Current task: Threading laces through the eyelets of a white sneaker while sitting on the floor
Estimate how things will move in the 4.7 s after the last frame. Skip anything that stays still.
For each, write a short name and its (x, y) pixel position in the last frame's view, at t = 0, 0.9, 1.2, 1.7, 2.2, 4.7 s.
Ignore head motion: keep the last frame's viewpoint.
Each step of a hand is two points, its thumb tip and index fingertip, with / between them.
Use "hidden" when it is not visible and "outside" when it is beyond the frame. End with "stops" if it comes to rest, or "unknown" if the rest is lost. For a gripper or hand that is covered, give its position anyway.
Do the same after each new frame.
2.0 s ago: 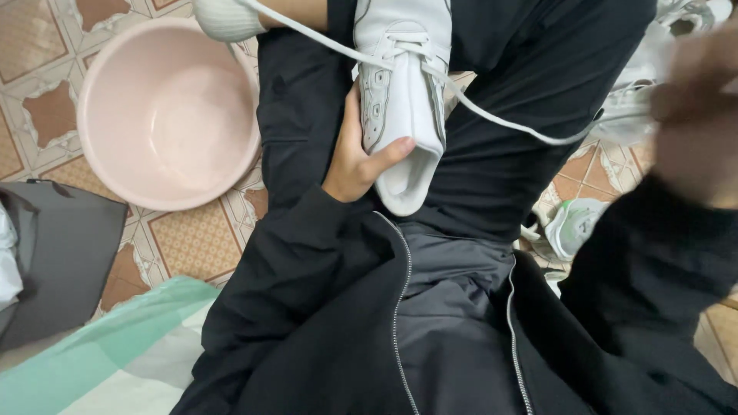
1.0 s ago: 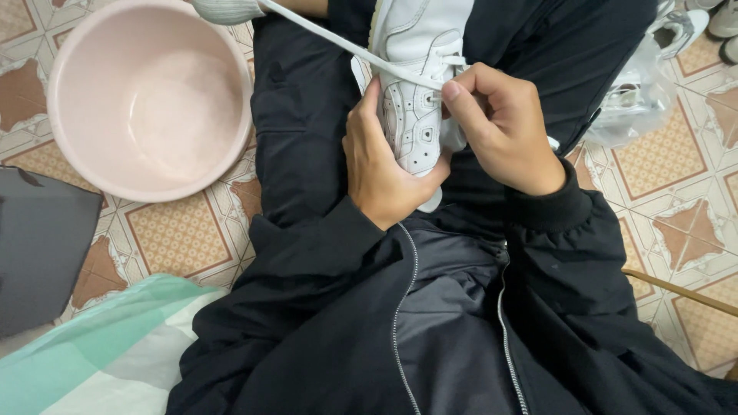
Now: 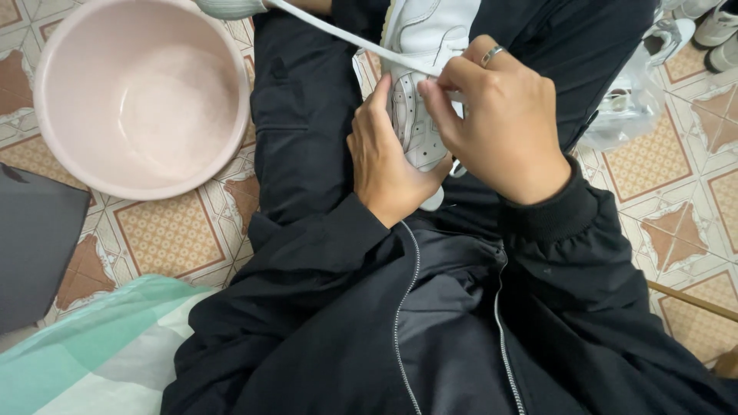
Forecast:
white sneaker: (422, 81) (425, 86) (428, 83) (419, 83) (408, 77) (418, 83)
white shoelace: (434, 71) (446, 72) (446, 70) (428, 63) (415, 62) hidden
left hand: (450, 153)/(385, 79) (448, 145)/(384, 76) (446, 158)/(435, 89) (439, 154)/(414, 78) (402, 121)/(395, 66) (381, 99)/(390, 56)
right hand: (431, 79)/(451, 93) (426, 84)/(457, 68) (452, 120)/(458, 112) (428, 100)/(427, 84) (406, 80)/(411, 79) unknown

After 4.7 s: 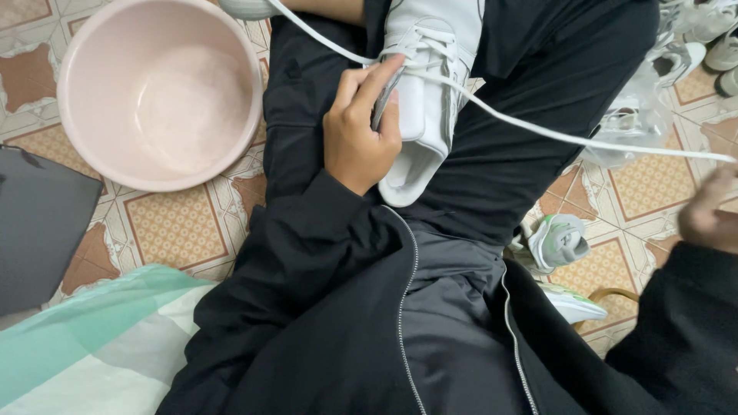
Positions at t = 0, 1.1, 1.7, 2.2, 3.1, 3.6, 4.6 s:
white sneaker: (424, 86) (423, 90) (420, 91) (419, 91) (437, 85) (436, 86) (470, 87)
white shoelace: hidden (439, 67) (427, 69) (419, 63) (441, 67) (433, 73) (492, 74)
left hand: (389, 101)/(399, 60) (402, 53)/(406, 56) (396, 53)/(403, 53) (393, 41)/(407, 19) (415, 95)/(428, 56) (420, 88)/(412, 34) (512, 53)/(483, 77)

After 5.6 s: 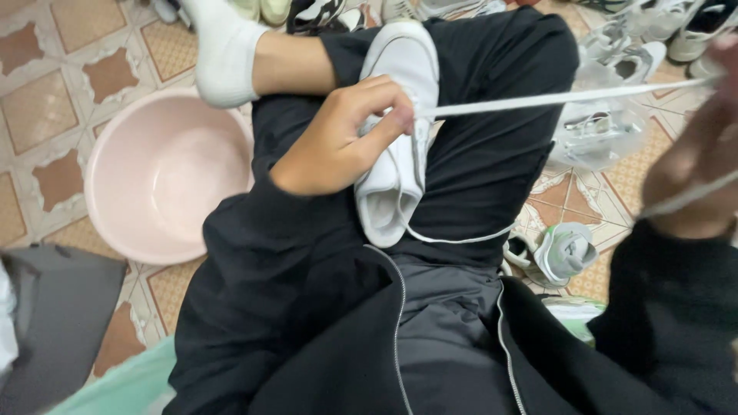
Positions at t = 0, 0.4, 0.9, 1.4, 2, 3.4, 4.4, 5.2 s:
white shoelace: (444, 111) (434, 112) (429, 108) (419, 109) (416, 102) (416, 103) (409, 104) (388, 125)
left hand: (407, 118)/(406, 131) (367, 110)/(369, 126) (320, 91)/(328, 110) (328, 93)/(337, 115) (398, 118)/(393, 127) (413, 136)/(409, 121) (405, 125)/(399, 123) (294, 172)/(294, 165)
right hand: (723, 91)/(724, 43) (620, 143)/(671, 95) (627, 142)/(682, 88) (611, 122)/(647, 102) (509, 97)/(512, 90) (432, 113)/(447, 110) (414, 133)/(435, 100) (415, 139)/(431, 108)

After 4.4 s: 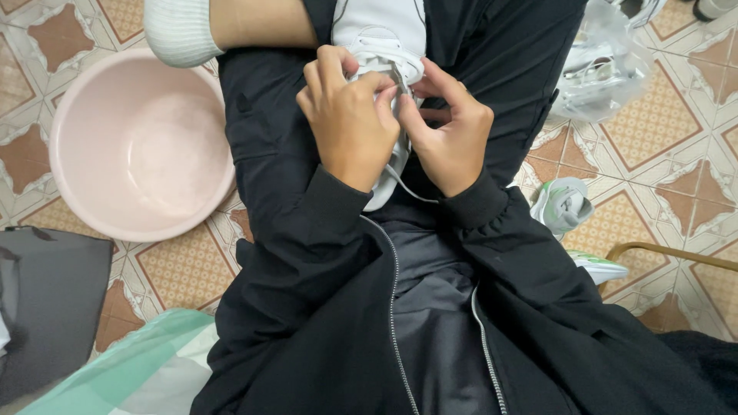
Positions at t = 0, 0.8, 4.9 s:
white sneaker: (383, 83) (376, 90) (385, 105)
white shoelace: (394, 67) (367, 95) (389, 92)
left hand: (392, 92)/(385, 90) (264, 157)/(262, 149) outside

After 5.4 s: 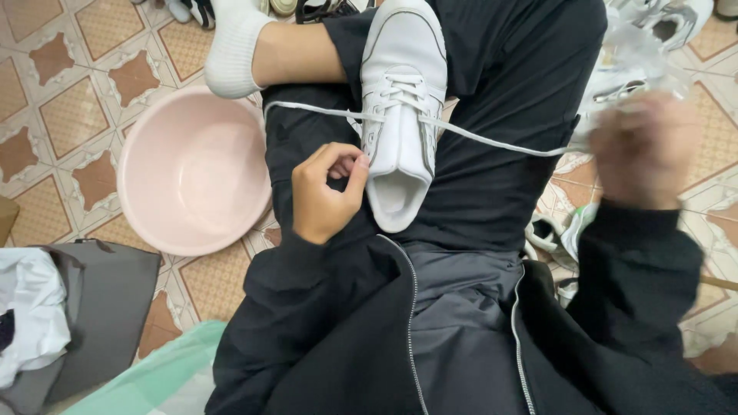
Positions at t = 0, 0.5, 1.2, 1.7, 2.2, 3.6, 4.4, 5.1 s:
white sneaker: (401, 113) (393, 113) (388, 116) (388, 115) (381, 118) (379, 116) (386, 117) (385, 119)
white shoelace: (409, 106) (390, 108) (385, 107) (375, 110) (347, 120) (361, 116) (375, 113) (374, 115)
left hand: (364, 158)/(364, 160) (392, 159)/(358, 142) (376, 163)/(344, 140) (375, 164)/(353, 139) (377, 164)/(348, 135) (372, 164)/(346, 134) (373, 165)/(344, 129) (373, 165)/(350, 128)
right hand: (650, 104)/(654, 112) (386, 130)/(396, 148) (386, 144)/(400, 152) (373, 127)/(389, 137) (351, 129)/(376, 129) (362, 152)/(369, 139) (362, 144)/(362, 137) (366, 138)/(372, 140)

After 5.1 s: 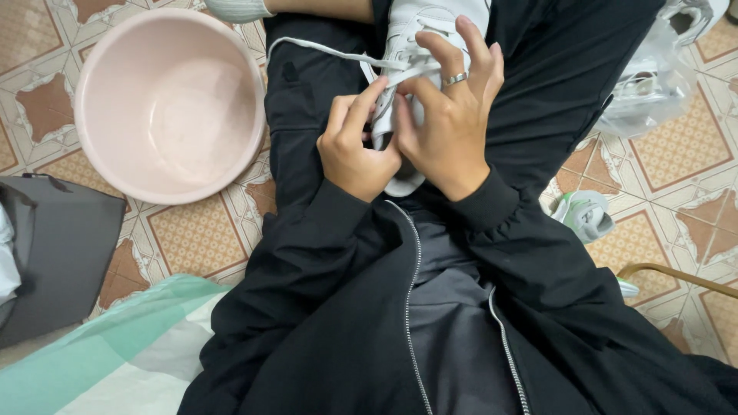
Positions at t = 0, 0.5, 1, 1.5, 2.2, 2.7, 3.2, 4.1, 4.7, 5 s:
white shoelace: (413, 69) (415, 74) (416, 75) (421, 79) (416, 77) (413, 76) (430, 81) (440, 98) stops
left hand: (398, 128)/(384, 80) (400, 124)/(393, 87) (393, 119)/(387, 87) (394, 118)/(388, 91) (391, 117)/(388, 88) (388, 124)/(392, 90) (391, 122)/(396, 91) (388, 123)/(392, 91) (392, 115)/(393, 88) (396, 121)/(381, 82)
right hand: (398, 96)/(405, 99) (424, 104)/(425, 104) (403, 95)/(411, 99) (414, 114)/(416, 105) (403, 102)/(409, 97) (402, 101)/(415, 102) (434, 117)/(432, 117) (711, 113)/(697, 114) unknown

